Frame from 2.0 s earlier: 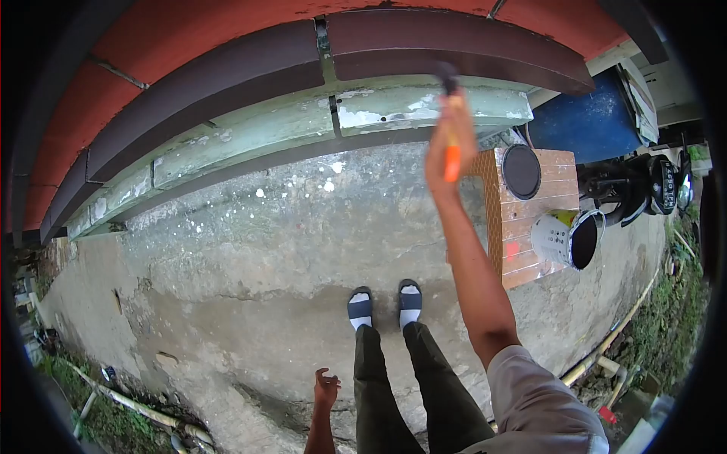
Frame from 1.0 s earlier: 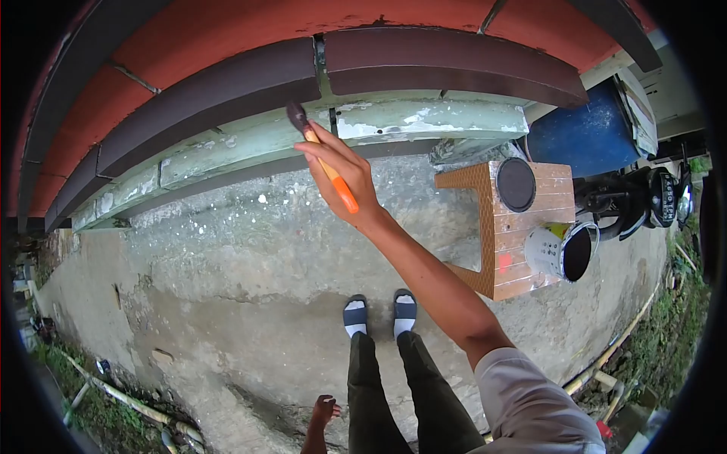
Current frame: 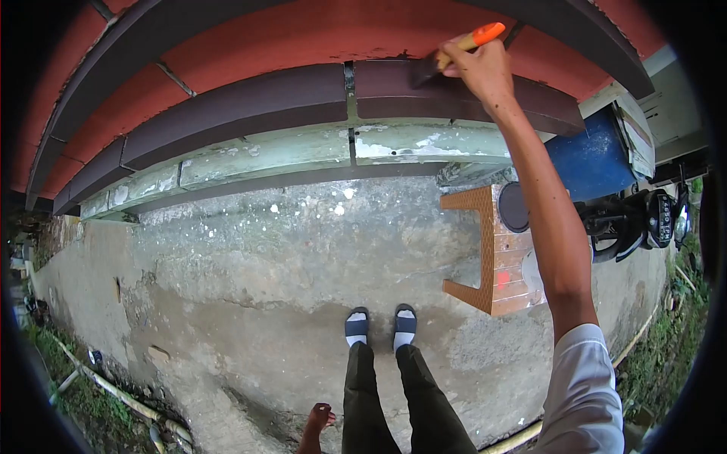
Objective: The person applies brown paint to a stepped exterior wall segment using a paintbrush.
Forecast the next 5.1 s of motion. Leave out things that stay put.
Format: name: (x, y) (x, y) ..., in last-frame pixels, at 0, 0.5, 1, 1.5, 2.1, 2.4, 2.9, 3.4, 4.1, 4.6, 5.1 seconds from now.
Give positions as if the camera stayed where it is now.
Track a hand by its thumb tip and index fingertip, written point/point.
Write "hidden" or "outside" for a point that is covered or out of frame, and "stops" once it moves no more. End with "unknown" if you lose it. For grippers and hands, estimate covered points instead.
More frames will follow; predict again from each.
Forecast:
orange-handled paintbrush: (457, 49) (443, 52) (542, 76) (611, 123) (536, 151) (582, 161) (491, 158) (392, 165) (397, 156) (349, 189) (502, 411)
left hand: (329, 406)/(329, 406) (328, 408)/(328, 408) (329, 404)/(330, 403) (335, 400)/(335, 400) (330, 397)/(329, 397) (327, 397)/(326, 396) (324, 389)/(323, 386) (319, 402)/(320, 397) (302, 403)/(305, 399) (283, 400)/(285, 396) (290, 363)/(294, 361)
right hand: (445, 46)/(442, 56) (434, 48)/(433, 58) (536, 72)/(534, 77) (604, 117)/(605, 118) (531, 149)/(532, 139) (580, 156)/(581, 148) (486, 156)/(482, 148) (397, 170)/(391, 165) (388, 155)/(382, 151) (343, 193)/(337, 189) (495, 413)/(493, 405)

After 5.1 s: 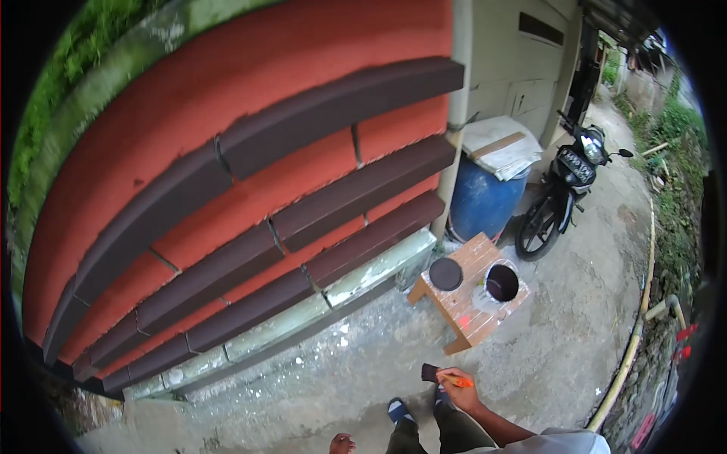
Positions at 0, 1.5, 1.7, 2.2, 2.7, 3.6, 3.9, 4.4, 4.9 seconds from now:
orange-handled paintbrush: (446, 377) (557, 294) (539, 283) (500, 278) (493, 280) (531, 248) (502, 253) (391, 354) (332, 382)
left hand: (348, 432)/(351, 431) (420, 349)/(421, 351) (419, 336)/(420, 338) (412, 401)/(412, 403) (424, 402)/(424, 405) (424, 382)/(425, 383) (407, 422)/(408, 421) outside outside
right hand: (441, 379)/(439, 376) (559, 291)/(554, 291) (542, 280)/(540, 281) (501, 278)/(500, 275) (493, 279)/(492, 275) (541, 243)/(530, 243) (513, 245)/(504, 245) (392, 354)/(385, 344) (331, 383)/(327, 375)

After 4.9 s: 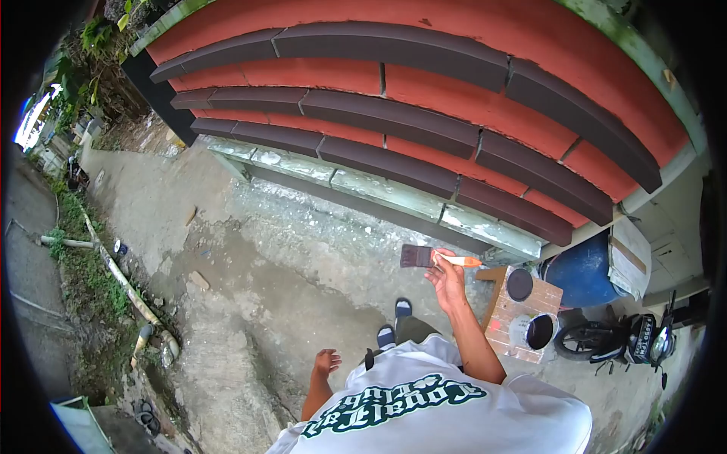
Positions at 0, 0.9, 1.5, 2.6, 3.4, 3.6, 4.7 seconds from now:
orange-handled paintbrush: (438, 258) (419, 202) (407, 191) (393, 154) (414, 161) (451, 169) (404, 156)
left hand: (331, 351)/(335, 350) (286, 293)/(291, 295) (255, 240)/(259, 244) (273, 247)/(277, 254) (273, 240)/(276, 247) (273, 239)/(276, 246) (282, 240)/(283, 246)
right hand: (439, 257)/(438, 251) (415, 199)/(415, 198) (401, 184)/(403, 188) (390, 149)/(395, 157) (407, 156)/(412, 164) (447, 165)/(451, 171) (401, 151)/(405, 156)

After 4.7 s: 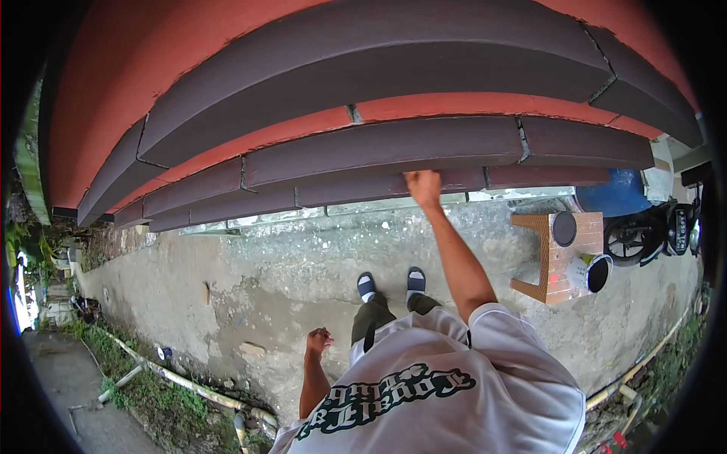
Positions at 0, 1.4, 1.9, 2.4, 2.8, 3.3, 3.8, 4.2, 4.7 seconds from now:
orange-handled paintbrush: (413, 174) (427, 188) (403, 187) (357, 193) (307, 199) (345, 195) (344, 185) (355, 184) (438, 176)
left hand: (324, 329)/(330, 333) (318, 335)/(322, 342) (305, 335)/(308, 342) (286, 334)/(289, 340) (270, 335)/(272, 341) (261, 327)/(263, 333) (267, 333)/(269, 338) (276, 332)/(279, 338) (290, 321)/(293, 327)
right hand: (407, 170)/(413, 172) (417, 176)/(424, 172) (393, 177)/(399, 174) (346, 185)/(354, 182) (298, 196)/(304, 193) (333, 186)/(341, 185) (333, 185)/(339, 179) (355, 188)/(362, 190) (427, 174)/(437, 179)

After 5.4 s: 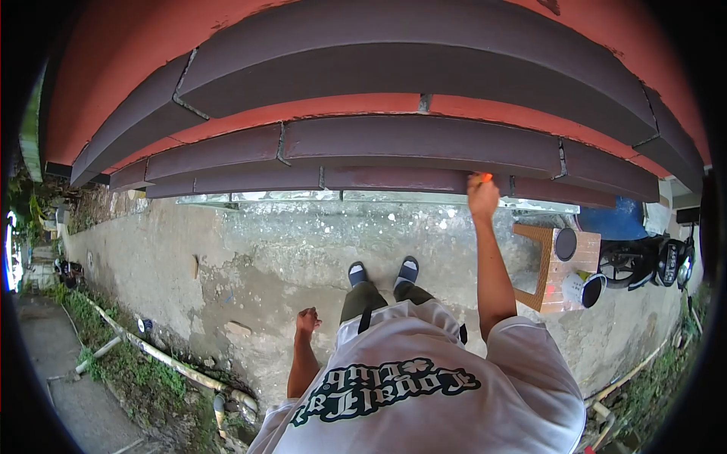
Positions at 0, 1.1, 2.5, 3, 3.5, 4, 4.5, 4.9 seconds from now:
orange-handled paintbrush: (480, 178) (341, 170) (356, 172) (348, 167) (340, 165) (340, 169) (365, 168) (407, 169)
left hand: (314, 307)/(317, 315) (273, 299)/(276, 306) (261, 292)/(264, 299) (258, 291)/(261, 298) (260, 294)/(263, 300) (256, 293)/(260, 300) (264, 296)/(267, 303) (276, 302)/(280, 310)
right hand: (472, 178)/(476, 177) (329, 170)/(341, 170) (340, 169)/(350, 165) (332, 161)/(345, 155) (328, 162)/(342, 153) (335, 163)/(343, 162) (362, 160)/(370, 161) (404, 161)/(413, 163)

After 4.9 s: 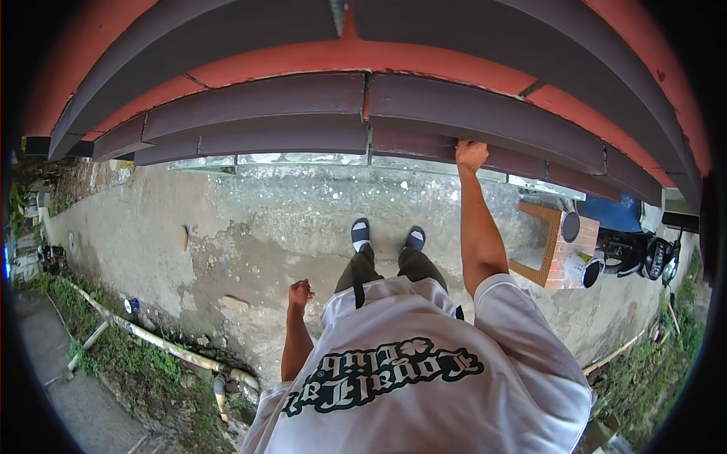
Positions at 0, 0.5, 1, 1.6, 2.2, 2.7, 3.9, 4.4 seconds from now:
orange-handled paintbrush: (466, 143) (451, 139) (491, 165) (431, 153) (433, 152) (417, 150) (481, 162) (511, 165)
left hand: (306, 280)/(310, 288) (335, 295)/(338, 303) (333, 285)/(336, 292) (286, 287)/(290, 295) (267, 276)/(270, 284) (271, 283)/(274, 292) (320, 279)/(322, 288) (342, 271)/(344, 281)
right hand: (465, 135)/(472, 138) (442, 132)/(450, 133) (482, 149)/(489, 150) (426, 140)/(435, 145) (426, 138)/(436, 143) (414, 134)/(423, 143) (479, 148)/(487, 154) (511, 153)/(518, 159)

